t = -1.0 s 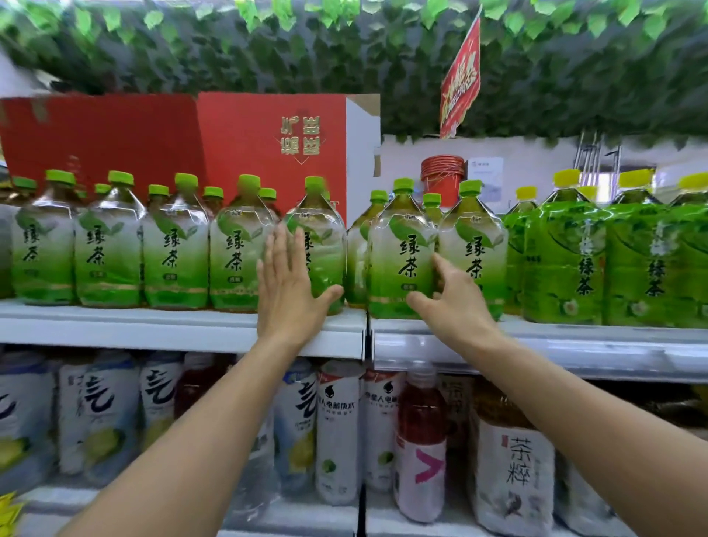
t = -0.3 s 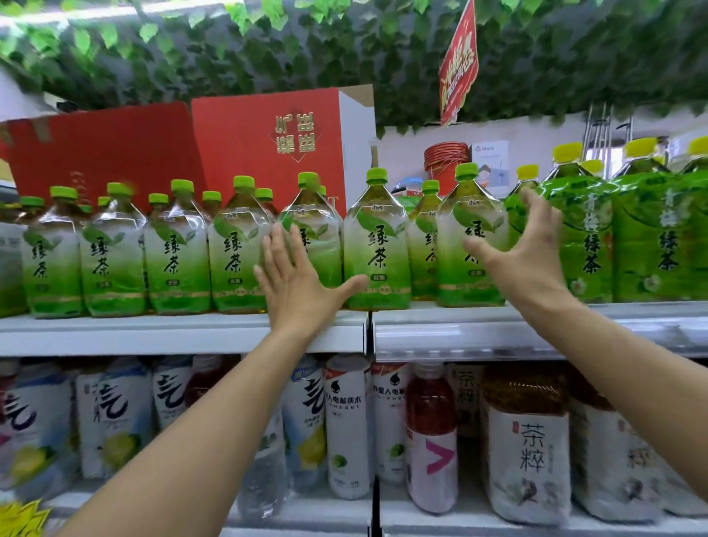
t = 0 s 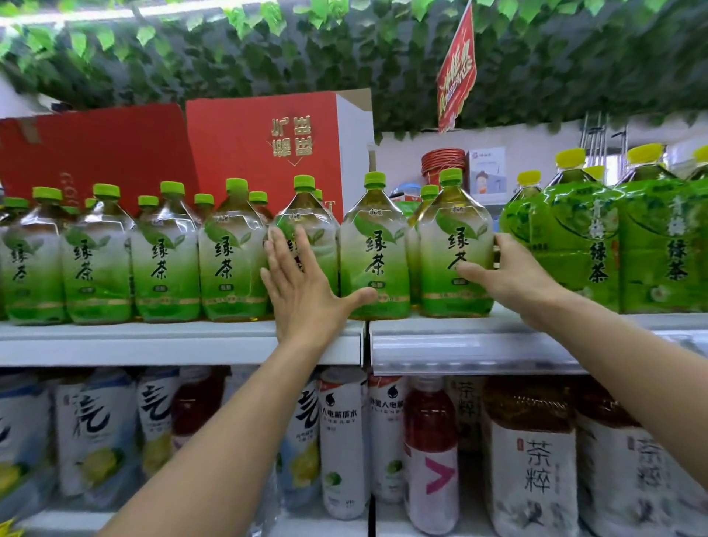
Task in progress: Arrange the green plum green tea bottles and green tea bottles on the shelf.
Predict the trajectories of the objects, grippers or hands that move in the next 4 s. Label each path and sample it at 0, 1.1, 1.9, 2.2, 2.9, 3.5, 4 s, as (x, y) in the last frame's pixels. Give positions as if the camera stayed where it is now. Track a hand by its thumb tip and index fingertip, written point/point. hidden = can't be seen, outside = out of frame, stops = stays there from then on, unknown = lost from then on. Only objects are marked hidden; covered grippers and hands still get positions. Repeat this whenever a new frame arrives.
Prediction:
left hand: (380, 288)/(289, 220) (377, 293)/(317, 219) (377, 288)/(324, 219) (411, 242)/(416, 186) (411, 235)/(409, 212) (406, 234)/(401, 210) (388, 312)/(392, 209)
right hand: (452, 265)/(466, 245) (417, 273)/(454, 234) (422, 282)/(453, 238) (423, 283)/(456, 232) (426, 283)/(460, 233) (428, 281)/(458, 233) (428, 285)/(459, 239)

